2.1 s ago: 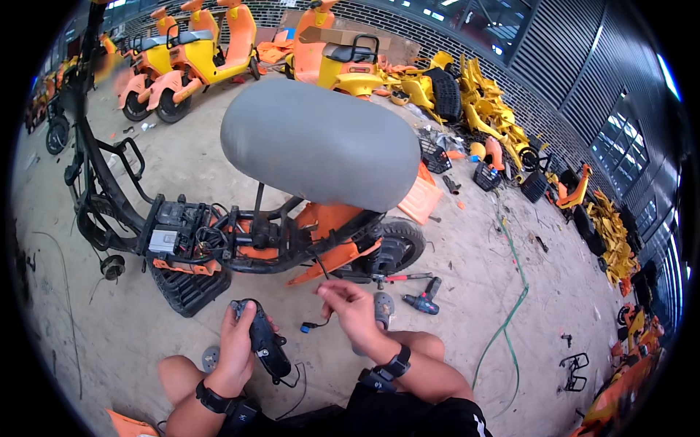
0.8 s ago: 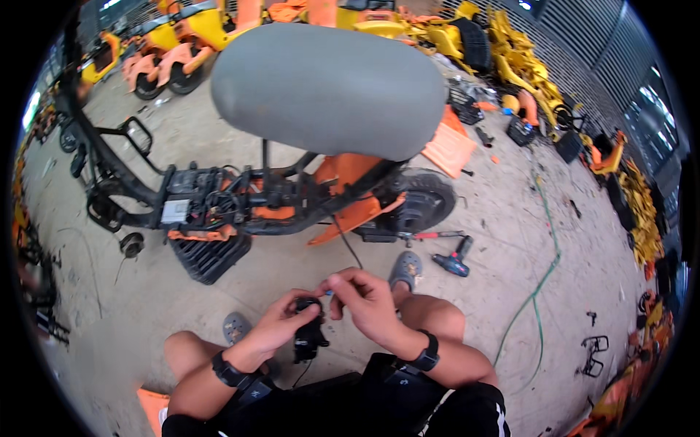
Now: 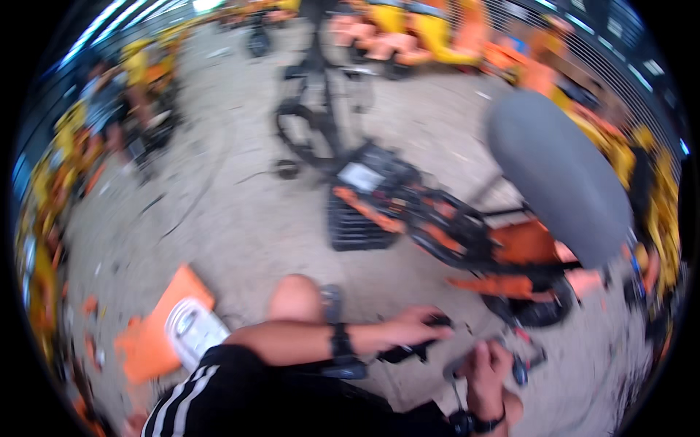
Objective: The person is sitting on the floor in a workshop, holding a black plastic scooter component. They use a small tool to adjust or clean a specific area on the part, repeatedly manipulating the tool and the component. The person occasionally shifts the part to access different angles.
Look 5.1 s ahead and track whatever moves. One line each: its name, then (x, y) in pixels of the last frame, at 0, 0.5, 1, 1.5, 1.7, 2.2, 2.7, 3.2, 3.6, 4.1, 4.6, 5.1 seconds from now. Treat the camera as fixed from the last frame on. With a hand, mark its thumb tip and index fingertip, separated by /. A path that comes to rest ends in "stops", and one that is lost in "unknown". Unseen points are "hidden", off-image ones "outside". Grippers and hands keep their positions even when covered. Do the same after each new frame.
black plastic scooter light housing: (416, 341) (421, 343) (413, 318) (423, 319) (410, 314) (419, 333) (416, 337) (412, 333) (413, 333) (409, 345) (410, 349) (411, 341)
thin metal pin tool: hidden hidden hidden hidden hidden (445, 319) (440, 313) (433, 311) (435, 314) stops
left hand: (448, 333)/(447, 324) (451, 305)/(447, 307) (436, 283)/(433, 289) (436, 268)/(436, 289) (418, 256)/(426, 277) (433, 286)/(437, 320) (431, 291)/(432, 321) (432, 290)/(428, 314) (436, 293)/(430, 315) (435, 304)/(430, 331) (438, 306)/(433, 336) (435, 296)/(432, 327)
right hand: (474, 347)/(468, 359) (463, 350)/(460, 349) (474, 324)/(482, 320) (492, 296)/(489, 297) (471, 311)/(461, 323) (456, 315)/(448, 329) (446, 314)/(451, 327) (439, 311)/(437, 327) (436, 314)/(438, 329) (440, 331)/(444, 333) (441, 333)/(443, 336) (442, 321)/(441, 317)

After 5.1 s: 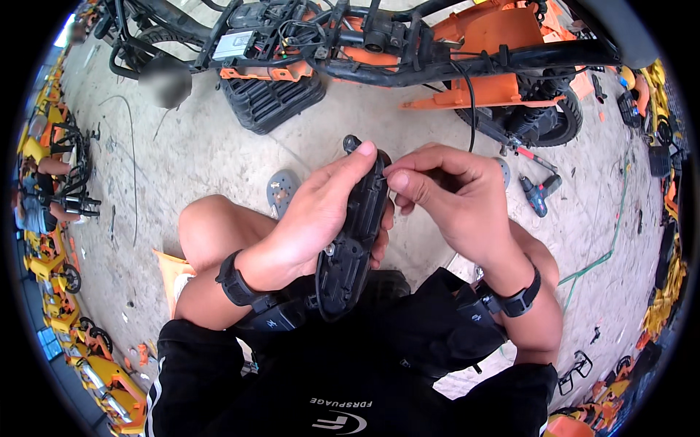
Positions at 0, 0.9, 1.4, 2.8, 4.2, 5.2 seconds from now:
thin metal pin tool: (384, 177) (384, 196) (390, 204) (380, 202) (387, 200) (389, 208)
left hand: (366, 140)/(387, 191) (369, 148)/(386, 195) (369, 151)/(392, 202) (366, 148)/(380, 195) (357, 149)/(379, 188) (360, 155)/(372, 166)
right hand: (395, 182)/(392, 174) (396, 189)/(389, 189) (399, 194)/(396, 196) (392, 195)/(388, 195) (397, 202)/(396, 193) (403, 198)/(391, 198)

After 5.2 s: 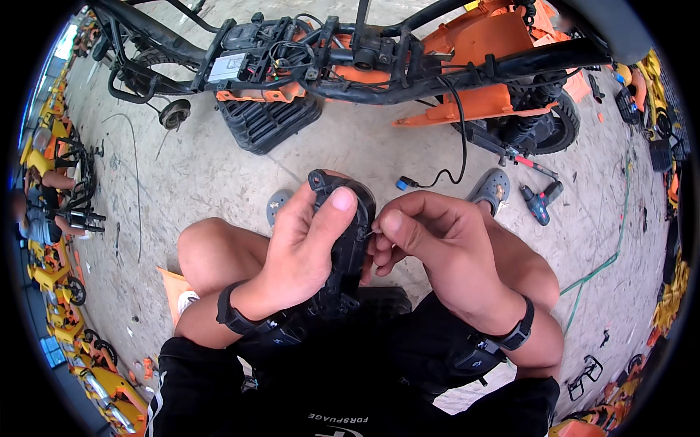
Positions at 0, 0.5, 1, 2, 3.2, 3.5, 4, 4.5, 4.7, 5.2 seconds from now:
black plastic scooter light housing: (346, 251) (342, 247) (342, 252) (337, 253) (335, 254) (331, 254) (330, 249) (334, 250) (336, 249) (338, 258)
thin metal pin tool: (371, 233) (368, 234) (364, 242) (361, 242) (355, 243) (352, 244) (362, 235) (353, 233) (355, 236) (359, 244)
left hand: (339, 182)/(355, 191) (338, 183)/(354, 193) (346, 196)/(350, 194) (334, 195)/(347, 201) (337, 194)/(343, 202) (331, 196)/(340, 207) (324, 182)/(346, 202) (330, 183)/(346, 202) (336, 184)/(347, 204) (343, 194)/(356, 217)
right hand: (384, 223)/(374, 222) (385, 244)/(390, 228) (383, 249)/(376, 235) (372, 245)/(372, 243) (362, 239)/(359, 260) (366, 231)/(357, 262) (378, 241)/(372, 230) (379, 254)/(373, 226) (377, 260)/(372, 226) (387, 261)/(378, 238)

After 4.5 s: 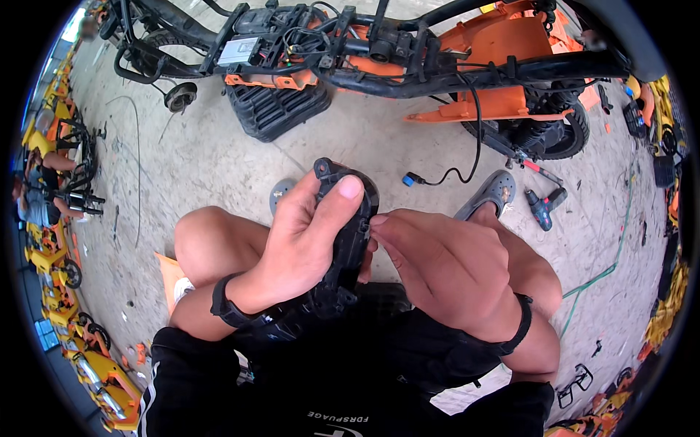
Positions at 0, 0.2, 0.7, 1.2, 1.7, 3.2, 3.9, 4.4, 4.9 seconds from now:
left hand: (349, 172)/(362, 194) (354, 174)/(363, 196) (361, 185)/(371, 210) (360, 186)/(372, 210) (367, 191)/(377, 217) (351, 174)/(360, 190) (354, 183)/(358, 193) (352, 179)/(356, 189) (342, 178)/(355, 182)
right hand: (395, 249)/(392, 220) (391, 255)/(391, 220) (402, 257)/(396, 233) (396, 252)/(396, 227) (407, 250)/(396, 239) (371, 223)/(385, 231) (390, 198)/(375, 248) (400, 196)/(380, 248) (397, 205)/(378, 237)

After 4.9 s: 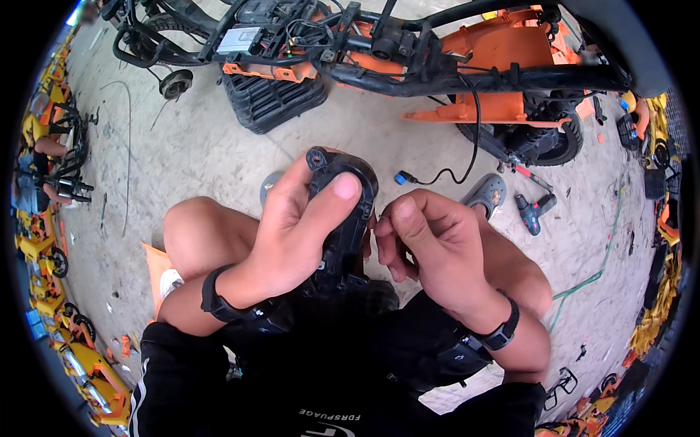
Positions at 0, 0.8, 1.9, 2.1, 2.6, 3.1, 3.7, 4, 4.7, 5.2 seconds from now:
black plastic scooter light housing: (343, 229) (319, 208) (300, 203) (312, 210) (327, 212) (302, 195) (319, 205) (332, 226) (336, 238) (337, 239)
thin metal pin tool: (375, 220) (377, 222) (393, 226) (395, 227) (371, 220) (400, 213) (395, 203) (388, 207) (370, 218) (367, 223)
left hand: (347, 170)/(358, 176) (372, 231)/(354, 189) (347, 221)/(333, 188) (360, 229)/(344, 192) (369, 226)/(360, 196) (345, 199)/(332, 167) (367, 199)/(349, 172) (311, 130)/(356, 166) (340, 155)/(362, 185) (345, 162)/(361, 183)
right hand: (402, 200)/(379, 231) (389, 207)/(381, 230) (415, 207)/(412, 229) (401, 212)/(404, 228) (379, 224)/(387, 231) (404, 214)/(395, 243) (408, 204)/(397, 201) (405, 223)/(398, 205) (386, 238)/(391, 216) (381, 232)/(379, 216)

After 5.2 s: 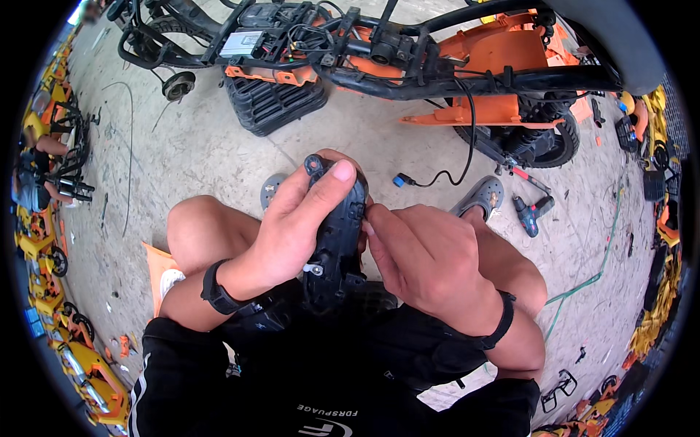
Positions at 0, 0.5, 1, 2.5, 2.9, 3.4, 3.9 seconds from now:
left hand: (343, 161)/(358, 181) (352, 173)/(361, 182) (350, 171)/(360, 185) (347, 173)/(356, 185) (353, 177)/(357, 190) (345, 169)/(356, 189) (341, 161)/(359, 196)
right hand: (378, 229)/(375, 212) (375, 229)/(374, 219) (379, 234)/(376, 223) (372, 233)/(371, 220) (372, 234)/(372, 226) (374, 227)/(372, 219) (383, 229)/(386, 213)

